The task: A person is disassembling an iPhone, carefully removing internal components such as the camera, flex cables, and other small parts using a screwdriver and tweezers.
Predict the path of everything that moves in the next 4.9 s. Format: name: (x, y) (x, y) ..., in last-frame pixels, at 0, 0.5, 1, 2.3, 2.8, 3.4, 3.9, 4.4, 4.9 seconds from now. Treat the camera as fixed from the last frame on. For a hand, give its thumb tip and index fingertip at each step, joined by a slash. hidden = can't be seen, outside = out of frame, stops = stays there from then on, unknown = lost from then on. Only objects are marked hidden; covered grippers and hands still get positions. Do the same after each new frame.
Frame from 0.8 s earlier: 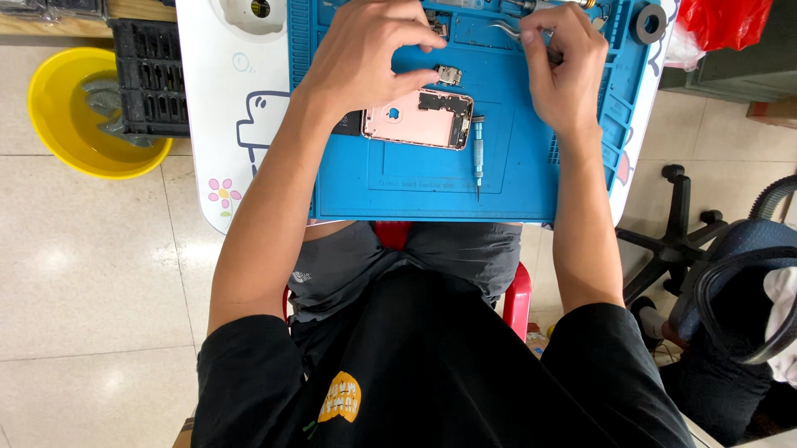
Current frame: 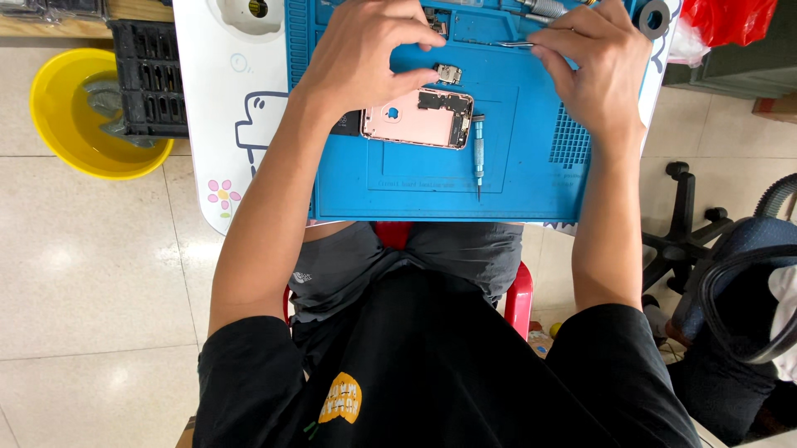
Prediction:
curved metal tweezers: (528, 45) (516, 35) (502, 23) (487, 18) (486, 27) (535, 38) (530, 36) (526, 52) (513, 49)
right hand: (531, 39)/(534, 35) (514, 17)/(522, 34) (509, 8)/(512, 21) (494, 6)/(501, 19) (491, 12)/(495, 26) (540, 13)/(546, 33) (558, 4)/(557, 34) (568, 65)/(546, 80) (541, 53)/(531, 74)

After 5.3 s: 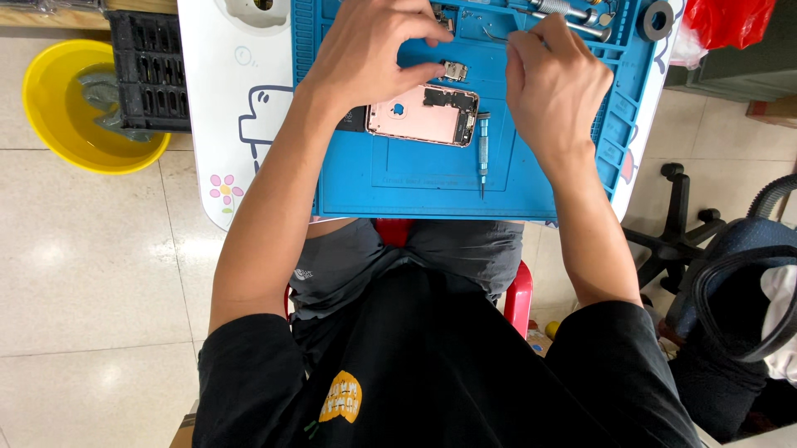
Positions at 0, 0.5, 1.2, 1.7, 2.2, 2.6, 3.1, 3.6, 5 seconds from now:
curved metal tweezers: (504, 40) (504, 31) (505, 23) (552, 87) (567, 105) hidden hidden hidden hidden
small silver and black phone module: (455, 71) (455, 71) (455, 71) (455, 71) (454, 76) (490, 21) (477, 27) stops
right hand: (515, 33)/(515, 46) (513, 25)/(514, 36) (509, 15)/(512, 19) (543, 72)/(543, 65) (462, 74)/(465, 68) (494, 25)/(499, 27) (493, 22)/(493, 27) (478, 32)/(494, 19) (477, 30)/(491, 24)

